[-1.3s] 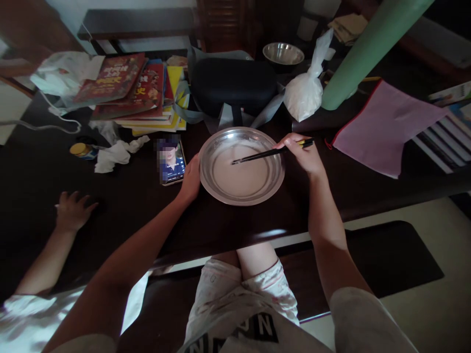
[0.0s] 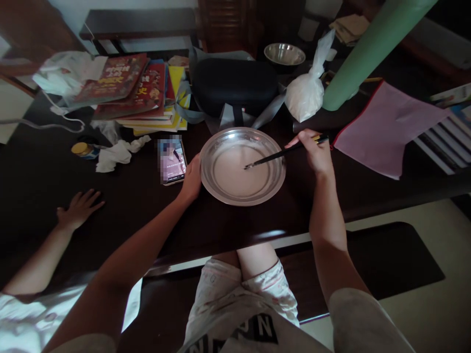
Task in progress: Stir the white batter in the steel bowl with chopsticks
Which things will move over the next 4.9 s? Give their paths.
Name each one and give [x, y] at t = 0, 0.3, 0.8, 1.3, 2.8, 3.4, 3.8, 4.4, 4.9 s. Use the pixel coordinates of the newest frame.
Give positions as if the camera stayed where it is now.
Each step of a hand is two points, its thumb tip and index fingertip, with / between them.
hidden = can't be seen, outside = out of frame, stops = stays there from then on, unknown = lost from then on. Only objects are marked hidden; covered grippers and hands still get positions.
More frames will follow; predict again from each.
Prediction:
pair of black chopsticks: [286, 152] [278, 150] [286, 154] [273, 157] [275, 157] [283, 152] [285, 152] [274, 155] [282, 152]
right hand: [293, 133]/[286, 148] [290, 136]/[284, 150] [295, 133]/[287, 149] [286, 140]/[280, 153] [287, 140]/[282, 153] [290, 137]/[285, 151] [292, 136]/[286, 150] [288, 141]/[282, 153] [293, 136]/[285, 150]

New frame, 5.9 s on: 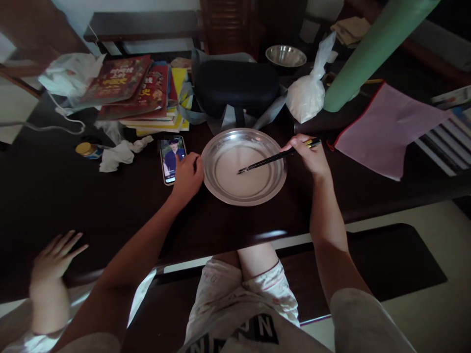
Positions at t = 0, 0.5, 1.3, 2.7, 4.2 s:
left hand: [201, 158]/[203, 164] [199, 156]/[208, 153] [201, 154]/[213, 158] stops

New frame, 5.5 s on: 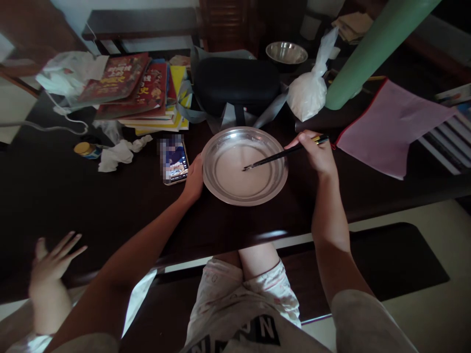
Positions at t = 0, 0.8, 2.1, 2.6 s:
pair of black chopsticks: [286, 153] [289, 152] [277, 158] [281, 152]

